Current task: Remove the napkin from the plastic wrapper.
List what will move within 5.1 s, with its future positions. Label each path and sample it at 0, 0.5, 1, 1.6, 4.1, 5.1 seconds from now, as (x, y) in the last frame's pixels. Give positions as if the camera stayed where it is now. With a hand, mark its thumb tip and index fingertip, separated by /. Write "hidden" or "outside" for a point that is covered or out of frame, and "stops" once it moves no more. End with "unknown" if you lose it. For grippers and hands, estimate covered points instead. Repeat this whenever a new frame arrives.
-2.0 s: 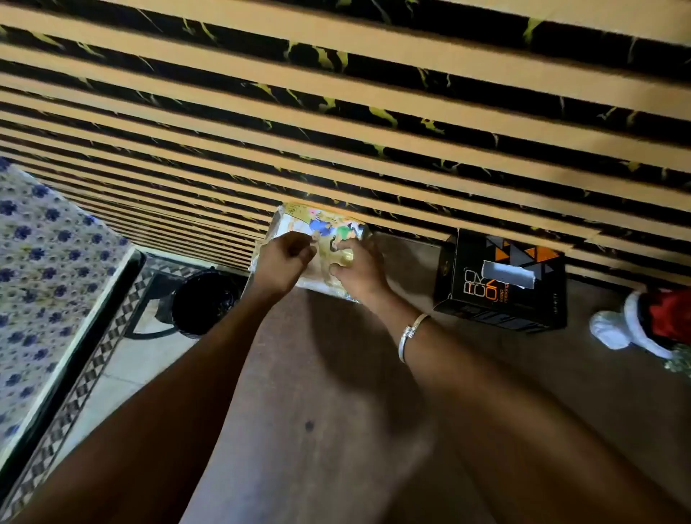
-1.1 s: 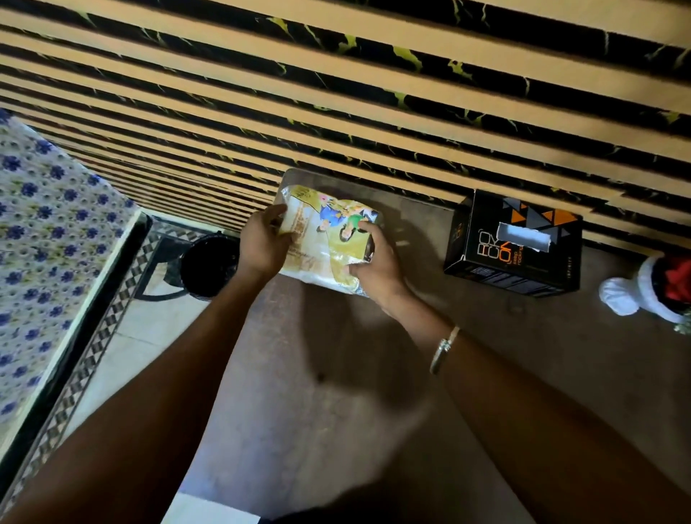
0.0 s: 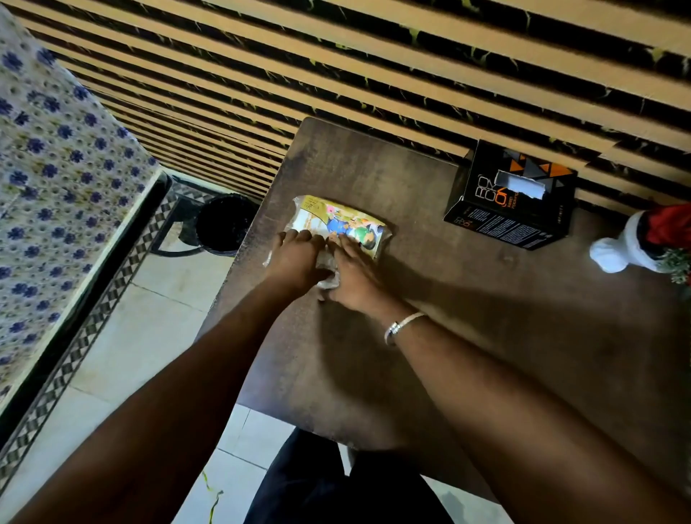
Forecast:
clear and yellow plastic wrapper: (329, 238) (326, 248) (323, 259) (324, 258) (328, 254) (363, 224)
stack of white napkins with orange border: (322, 232) (320, 243) (323, 249) (323, 249) (332, 250) (249, 236)
left hand: (329, 271)/(321, 244) (299, 299)/(306, 298) (284, 325)/(287, 311) (320, 316)/(323, 312) (327, 260)/(328, 258) (243, 252)/(232, 229)
right hand: (318, 293)/(334, 238) (331, 301)/(332, 243) (318, 338)/(324, 316) (332, 301)/(331, 301) (380, 228)/(378, 230) (402, 230)/(409, 231)

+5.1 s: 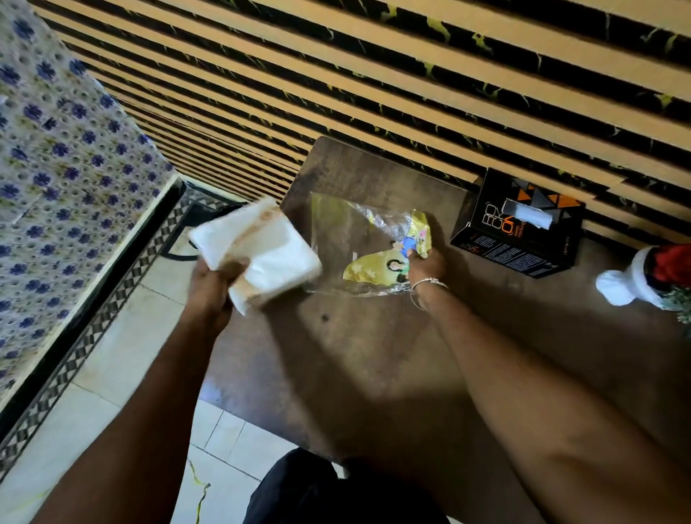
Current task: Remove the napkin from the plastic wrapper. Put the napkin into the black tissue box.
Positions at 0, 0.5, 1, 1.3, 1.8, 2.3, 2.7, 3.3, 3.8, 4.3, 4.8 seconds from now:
clear and yellow plastic wrapper: (369, 244) (340, 222) (325, 236) (325, 238) (328, 243) stops
stack of white napkins with orange border: (257, 253) (320, 280) (320, 297) (316, 311) (321, 310) (320, 314) (321, 319) (311, 317) stops
black tissue box with orange triangles: (519, 223) (519, 223) (519, 223) (519, 223) (519, 223) (519, 223) (519, 223) (519, 223) (516, 227) (525, 308) (511, 337)
left hand: (250, 267)/(241, 243) (308, 288)/(314, 261) (307, 299)/(310, 278) (308, 311)/(312, 292) (297, 284)/(283, 282) (295, 285)/(284, 291) (295, 289)/(265, 279) (474, 240)/(452, 212) (495, 239)/(489, 223) (481, 345)/(477, 309) (471, 379)/(467, 340)
right hand: (408, 252)/(415, 253) (375, 259)/(380, 251) (374, 266)/(372, 255) (370, 268)/(371, 252) (351, 290)/(363, 301) (347, 307)/(360, 306) (350, 308)/(367, 306) (546, 257)/(596, 265) (550, 256)/(575, 256) (550, 357)/(593, 357) (534, 387)/(575, 387)

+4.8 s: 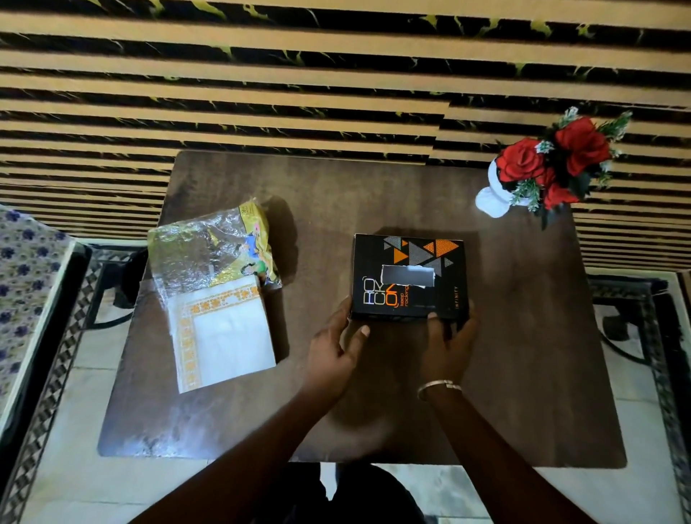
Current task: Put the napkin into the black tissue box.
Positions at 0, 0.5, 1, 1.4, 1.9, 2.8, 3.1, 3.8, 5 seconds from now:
stack of white napkins with orange border: (222, 334) (222, 334) (222, 334) (222, 334) (222, 334) (222, 334) (222, 334) (226, 329) (194, 292)
left hand: (367, 329)/(353, 294) (352, 322)/(336, 282) (343, 317)/(349, 286) (318, 315)/(307, 308) (335, 302)/(349, 289) (363, 325)/(336, 291) (341, 319)/(325, 286) (219, 329)/(188, 340) (170, 301)/(179, 299)
right hand: (431, 314)/(467, 300) (365, 314)/(403, 227) (370, 324)/(364, 231) (380, 331)/(361, 240) (352, 294)/(351, 252) (360, 336)/(360, 238) (365, 336)/(354, 243) stops

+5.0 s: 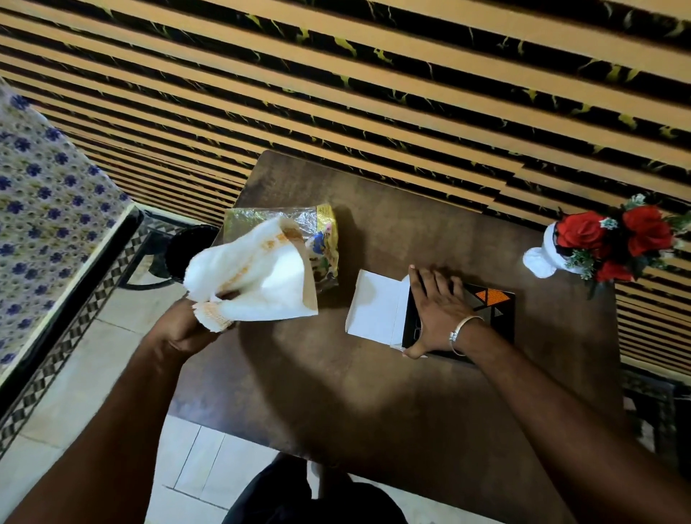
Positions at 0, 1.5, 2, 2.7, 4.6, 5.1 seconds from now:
stack of white napkins with orange border: (257, 276) (367, 309) (373, 309) hidden hidden hidden
black tissue box with orange triangles: (458, 321) (453, 320) (448, 320) (442, 324) stops
left hand: (241, 278)/(243, 278) (342, 302)/(351, 300) (363, 308)/(371, 304) (408, 317)/(412, 318) (347, 308)/(343, 281) (339, 316)/(336, 300)
right hand: (404, 355)/(409, 269) (396, 355)/(410, 270) (392, 357)/(405, 268) (383, 358)/(395, 273) (394, 371)/(391, 273) (374, 343)/(380, 291)

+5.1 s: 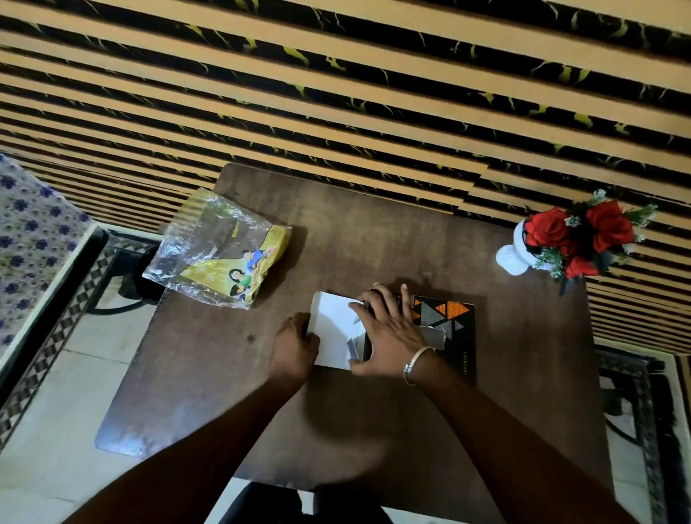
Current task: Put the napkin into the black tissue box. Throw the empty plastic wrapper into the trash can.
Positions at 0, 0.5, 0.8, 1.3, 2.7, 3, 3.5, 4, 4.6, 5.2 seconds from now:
clear and yellow plastic wrapper: (218, 251) (218, 251) (218, 251) (218, 251) (218, 251) (218, 251) (218, 251) (218, 251) (148, 240) (148, 222)
black tissue box with orange triangles: (417, 337) (404, 334) (415, 337) (415, 335) (404, 218) (405, 218) (411, 218) stops
left hand: (314, 334)/(310, 317) (346, 323)/(345, 306) (362, 326)/(362, 305) (381, 325)/(364, 309) (372, 197)/(373, 188) (371, 196)/(370, 194) (373, 189)/(347, 171) (325, 199)/(310, 184) (178, 238)/(155, 228) (202, 260)/(183, 221)
right hand: (351, 361)/(354, 306) (433, 302)/(443, 282) (464, 324)/(472, 315) (464, 319)/(463, 318) (444, 204)/(447, 205) (447, 205)/(455, 204) (449, 199)/(473, 189) (347, 219)/(362, 200) (230, 266)/(254, 225) (222, 284)/(243, 225)

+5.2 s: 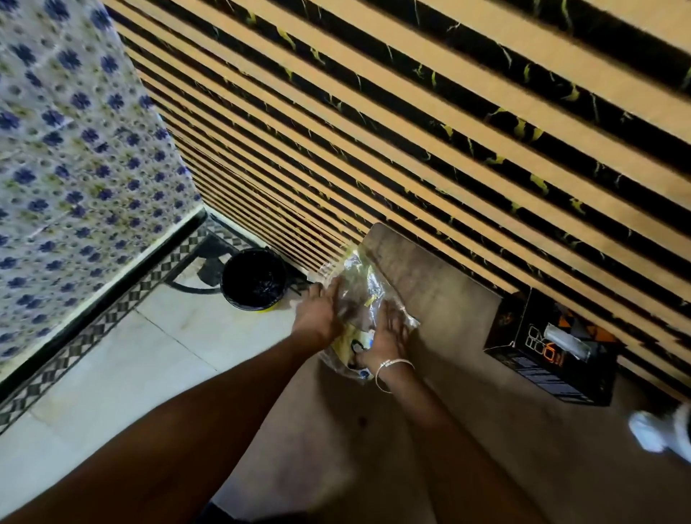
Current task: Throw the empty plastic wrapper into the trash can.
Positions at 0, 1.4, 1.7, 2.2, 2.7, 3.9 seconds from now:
clear and yellow plastic wrapper: (358, 313) (327, 332) (283, 317) (215, 264) (229, 258) (261, 283)
left hand: (339, 321)/(332, 274) (304, 337)/(323, 322) (245, 326)/(266, 308) (175, 254)/(186, 249) (193, 243)/(210, 237) (251, 294)/(253, 295)
right hand: (352, 353)/(388, 299) (327, 355)/(327, 327) (276, 344)/(277, 318) (204, 265)/(199, 256) (222, 256)/(222, 249) (260, 288)/(261, 289)

